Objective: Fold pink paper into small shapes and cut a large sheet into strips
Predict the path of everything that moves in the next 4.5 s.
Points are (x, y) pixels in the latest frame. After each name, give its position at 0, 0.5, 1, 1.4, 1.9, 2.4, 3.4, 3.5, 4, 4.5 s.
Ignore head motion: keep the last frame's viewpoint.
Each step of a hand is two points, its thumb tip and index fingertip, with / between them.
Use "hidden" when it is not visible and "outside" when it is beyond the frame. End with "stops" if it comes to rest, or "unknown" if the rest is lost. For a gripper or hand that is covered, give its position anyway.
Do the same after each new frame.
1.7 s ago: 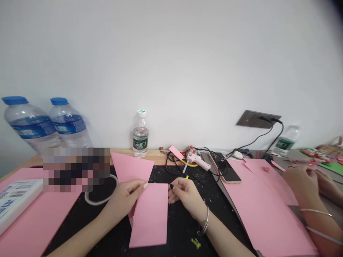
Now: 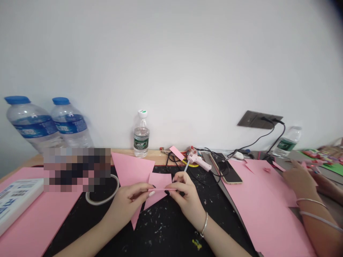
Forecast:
pink paper strip with a slanted end: (160, 189) (166, 213) (161, 226) (167, 212) (160, 224) (155, 216) (159, 213) (159, 213) (166, 196) (167, 212)
left hand: (151, 191)/(154, 190) (147, 182)/(152, 182) (155, 197)/(157, 204) (148, 184)/(151, 187) (155, 193)/(156, 201) (150, 187)/(152, 195) (155, 191)/(152, 176) (153, 190)/(149, 175) (147, 180)/(144, 169) (145, 179)/(146, 174)
right hand: (169, 188)/(165, 188) (175, 181)/(172, 183) (165, 197)/(164, 203) (172, 185)/(174, 191) (165, 195)/(161, 198) (171, 186)/(169, 191) (170, 187)/(170, 180) (170, 187)/(172, 178) (170, 187)/(169, 186) (168, 196)/(162, 193)

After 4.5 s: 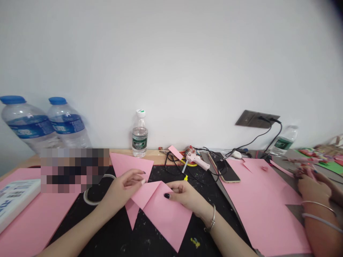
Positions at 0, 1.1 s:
pink paper strip with a slanted end: (165, 211) (162, 196)
left hand: (143, 179)/(144, 173) (146, 193)/(152, 191)
right hand: (167, 195)/(161, 192) (182, 178)/(179, 172)

